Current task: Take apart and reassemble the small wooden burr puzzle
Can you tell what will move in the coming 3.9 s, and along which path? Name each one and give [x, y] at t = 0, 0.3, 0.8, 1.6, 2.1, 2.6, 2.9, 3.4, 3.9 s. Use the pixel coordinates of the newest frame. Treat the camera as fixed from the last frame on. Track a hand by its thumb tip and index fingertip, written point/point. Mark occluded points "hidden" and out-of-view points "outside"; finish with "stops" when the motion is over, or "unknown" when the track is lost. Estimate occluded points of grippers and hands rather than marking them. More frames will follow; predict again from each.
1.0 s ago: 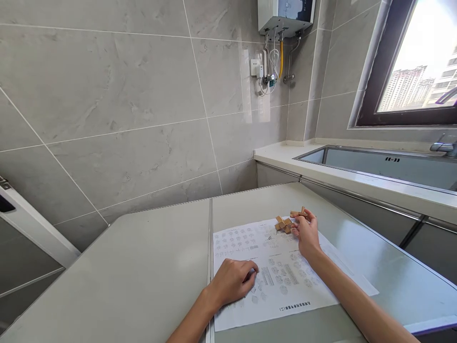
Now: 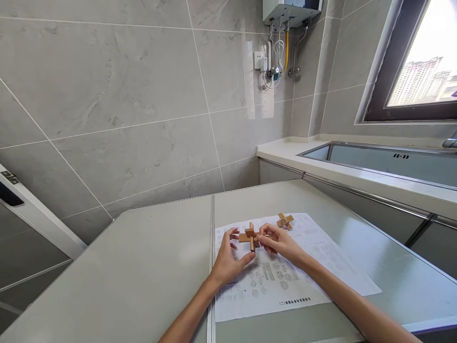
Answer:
darker wooden burr puzzle: [250, 236] [247, 244] [248, 251] [249, 251] [245, 251] [243, 238] [243, 241] [245, 246] [247, 252]
left hand: [253, 254]/[239, 230] [257, 264]/[246, 233] [261, 270]/[250, 236] [262, 274]/[250, 237] [254, 266]/[247, 232] [251, 252]/[236, 227] [247, 248]/[246, 233] [245, 248]/[252, 233] [248, 256]/[253, 246]
right hand: [258, 236]/[263, 239] [255, 244]/[256, 242] [253, 248]/[254, 251] [256, 242]/[258, 249] [258, 243]/[256, 248] [261, 228]/[264, 233] [259, 238]/[260, 243] [259, 237]/[258, 238] [256, 240]/[254, 246]

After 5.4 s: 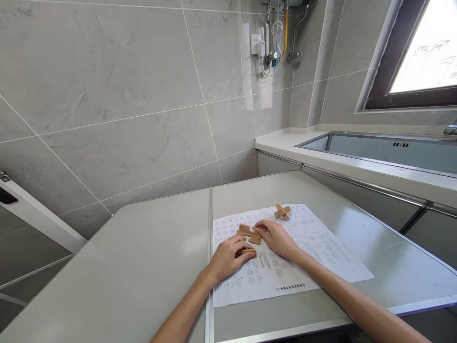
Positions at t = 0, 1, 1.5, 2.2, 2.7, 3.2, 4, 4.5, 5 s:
darker wooden burr puzzle: [248, 236] [233, 232] [228, 229] [222, 228] stops
lighter wooden burr puzzle: [282, 212] [282, 212] [282, 212] [282, 212] [281, 211] [271, 210] [245, 239] stops
left hand: [256, 254]/[256, 254] [241, 242]/[233, 228] [236, 237]/[232, 223] [249, 251]/[253, 251] [249, 251]/[253, 251] [249, 252]/[254, 251] [253, 255]/[247, 229] [253, 253]/[243, 234] [256, 255]/[244, 237]
right hand: [258, 228]/[255, 230] [260, 232]/[256, 229] [260, 233]/[256, 232] [265, 226]/[267, 209] [268, 221]/[277, 207] [267, 222]/[264, 216] [257, 247]/[257, 248] [250, 245]/[255, 254] [249, 252]/[253, 247]

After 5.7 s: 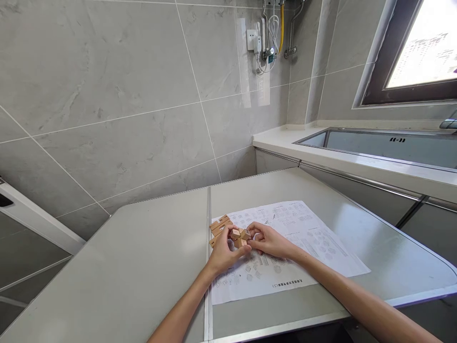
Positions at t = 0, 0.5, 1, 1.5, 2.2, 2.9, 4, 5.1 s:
lighter wooden burr puzzle: [241, 237] [242, 238] [242, 236] [240, 237] [240, 237] [242, 236] [246, 245] [243, 249]
left hand: [251, 247]/[240, 232] [253, 250]/[240, 231] [250, 243]/[237, 229] [247, 239]/[235, 226] [248, 241]/[237, 227] [250, 243]/[239, 228] [240, 243]/[236, 226] [257, 267]/[249, 237]
right hand: [248, 243]/[248, 238] [252, 245]/[250, 241] [254, 246]/[245, 235] [256, 238]/[249, 231] [251, 238]/[245, 232] [249, 227]/[248, 228] [251, 230]/[256, 240] [247, 243]/[245, 240]

